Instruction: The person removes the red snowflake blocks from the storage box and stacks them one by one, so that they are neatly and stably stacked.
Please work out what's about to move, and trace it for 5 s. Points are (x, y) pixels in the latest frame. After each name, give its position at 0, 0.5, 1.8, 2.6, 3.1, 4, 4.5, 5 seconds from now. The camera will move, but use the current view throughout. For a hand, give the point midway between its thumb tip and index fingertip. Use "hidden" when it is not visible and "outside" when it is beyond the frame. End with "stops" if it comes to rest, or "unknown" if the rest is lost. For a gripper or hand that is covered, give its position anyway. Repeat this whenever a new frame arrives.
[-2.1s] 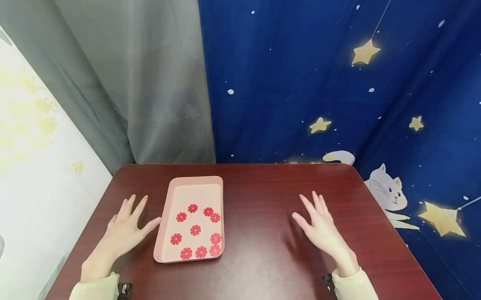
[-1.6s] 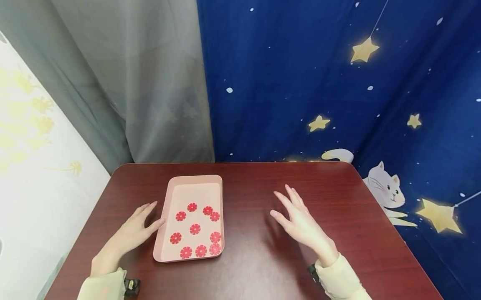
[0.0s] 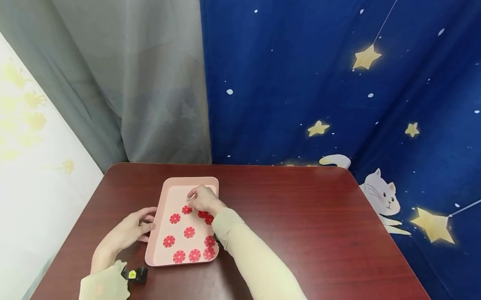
red snowflake block: (186, 210) (186, 208) (238, 182) (262, 207) stops
right hand: (182, 203) (182, 211) (234, 182) (260, 207) (264, 203) (209, 193) (172, 212) (170, 217)

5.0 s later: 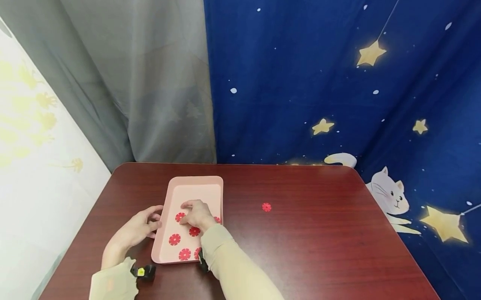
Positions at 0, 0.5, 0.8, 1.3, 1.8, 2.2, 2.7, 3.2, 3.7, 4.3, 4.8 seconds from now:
red snowflake block: (180, 217) (182, 216) (182, 216) (181, 212) (197, 203) (243, 191) (267, 202) (266, 205) stops
right hand: (175, 217) (176, 218) (177, 218) (177, 215) (196, 203) (242, 193) (267, 203) (267, 207) (266, 207) (267, 205) (242, 191)

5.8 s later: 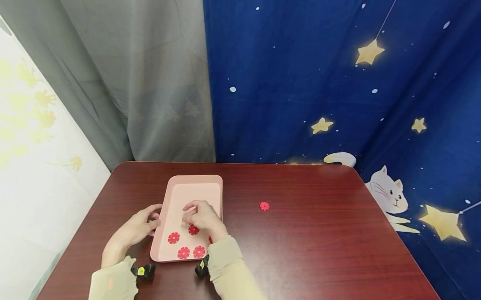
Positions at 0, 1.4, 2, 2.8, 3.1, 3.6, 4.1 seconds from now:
red snowflake block: (174, 238) (178, 232) (177, 215) (252, 196) (265, 199) (267, 203) (264, 205)
right hand: (178, 217) (173, 235) (171, 216) (246, 196) (262, 199) (265, 204) (262, 205)

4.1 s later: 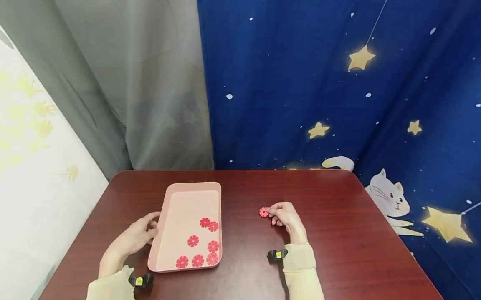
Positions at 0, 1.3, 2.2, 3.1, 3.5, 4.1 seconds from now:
right hand: (262, 212) (253, 209) (205, 215) (200, 225) (199, 229) (196, 231)

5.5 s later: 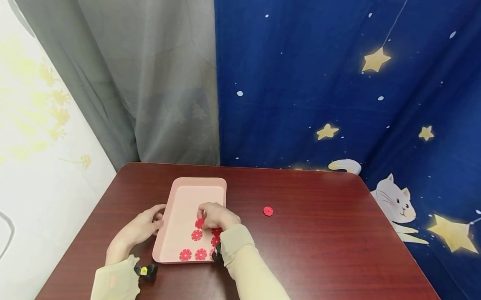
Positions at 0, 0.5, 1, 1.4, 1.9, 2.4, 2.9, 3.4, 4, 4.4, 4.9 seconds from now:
red snowflake block: (200, 223) (203, 207) (243, 190) (265, 195) (276, 206) (270, 209) stops
right hand: (197, 225) (197, 211) (239, 192) (261, 196) (271, 208) (266, 208) (265, 210) (267, 205) (258, 200) (245, 201) (222, 208)

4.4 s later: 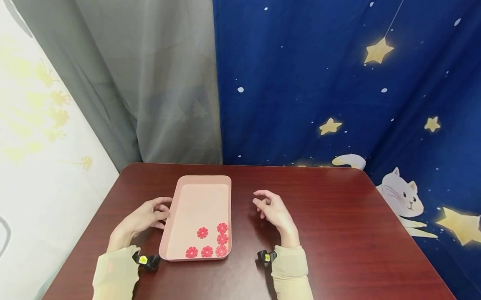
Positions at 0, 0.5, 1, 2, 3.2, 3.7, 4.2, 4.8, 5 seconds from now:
red snowflake block: (202, 232) (202, 232) (202, 232) (205, 230) (205, 223) (250, 196) (272, 204) stops
right hand: (248, 198) (225, 206) (194, 219) (199, 229) (203, 225) (247, 198) (270, 205) stops

